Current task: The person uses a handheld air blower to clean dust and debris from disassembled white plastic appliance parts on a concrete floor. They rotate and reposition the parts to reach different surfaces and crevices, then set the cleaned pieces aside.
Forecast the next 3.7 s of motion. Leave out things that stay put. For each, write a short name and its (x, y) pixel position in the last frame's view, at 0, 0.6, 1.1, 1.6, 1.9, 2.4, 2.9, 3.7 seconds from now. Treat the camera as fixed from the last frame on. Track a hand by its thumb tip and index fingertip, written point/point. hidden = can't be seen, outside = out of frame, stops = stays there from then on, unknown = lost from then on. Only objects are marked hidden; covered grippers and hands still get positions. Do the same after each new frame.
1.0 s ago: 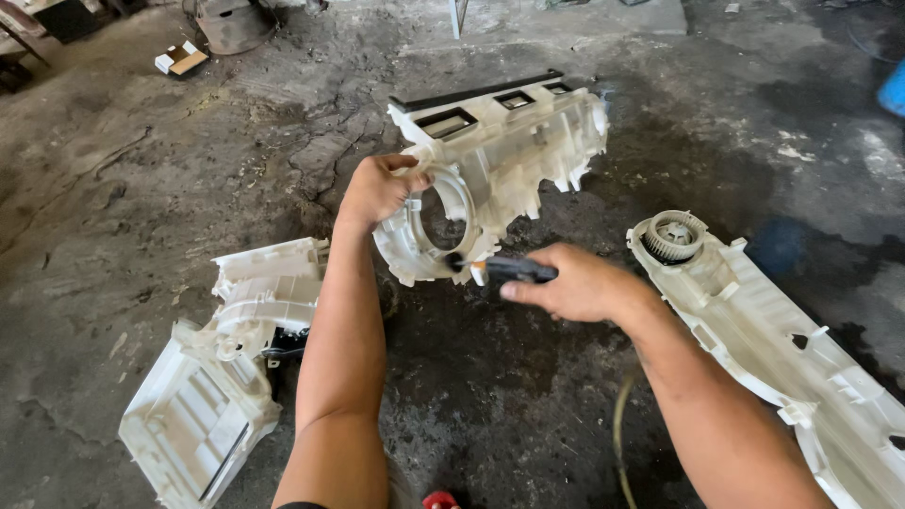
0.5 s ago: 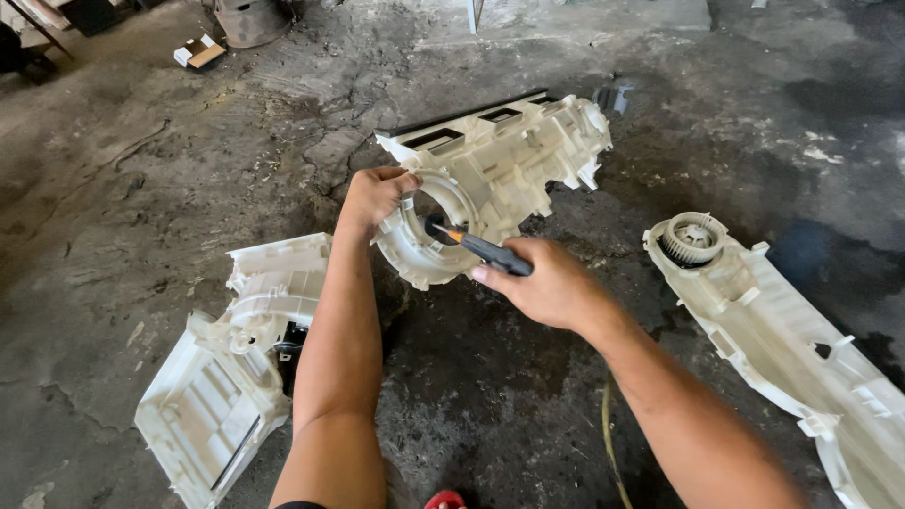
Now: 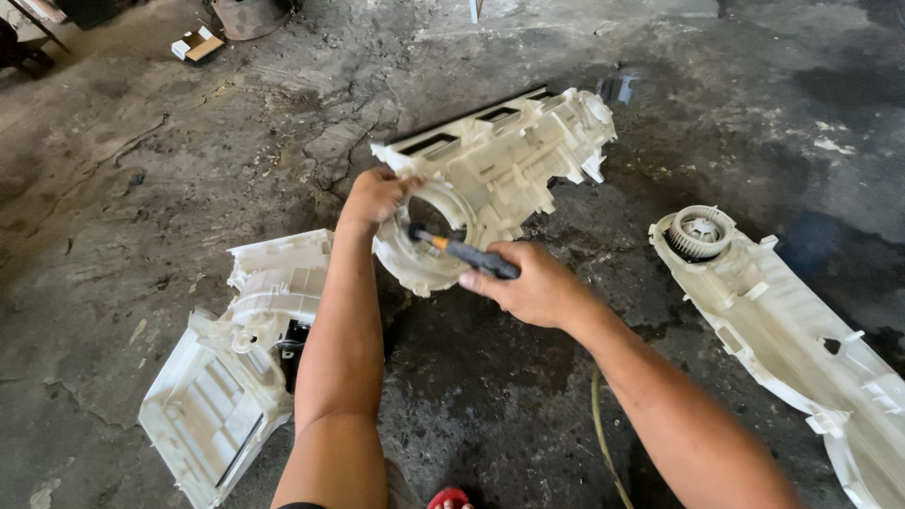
long white plastic housing with round openings and black vents: (495, 173) (522, 248) (523, 249) (521, 243) (520, 250) (521, 290) (525, 292) (531, 295)
black air blow gun with hose: (478, 257) (568, 289) (558, 319) (600, 295) (595, 335) (588, 280) (550, 304) (525, 306)
left hand: (421, 182)/(405, 188) (451, 367)/(443, 353) (522, 345)/(512, 333) (552, 334)/(545, 310) (555, 324)/(549, 287) (551, 367)/(537, 357) (520, 291)/(523, 288) (457, 281)/(461, 277)
right hand: (464, 282)/(497, 294) (566, 310)/(599, 318) (559, 342)/(588, 345) (593, 312)/(619, 321) (592, 355)/(617, 362) (583, 295)/(603, 295) (549, 323)/(570, 325) (525, 322)/(545, 322)

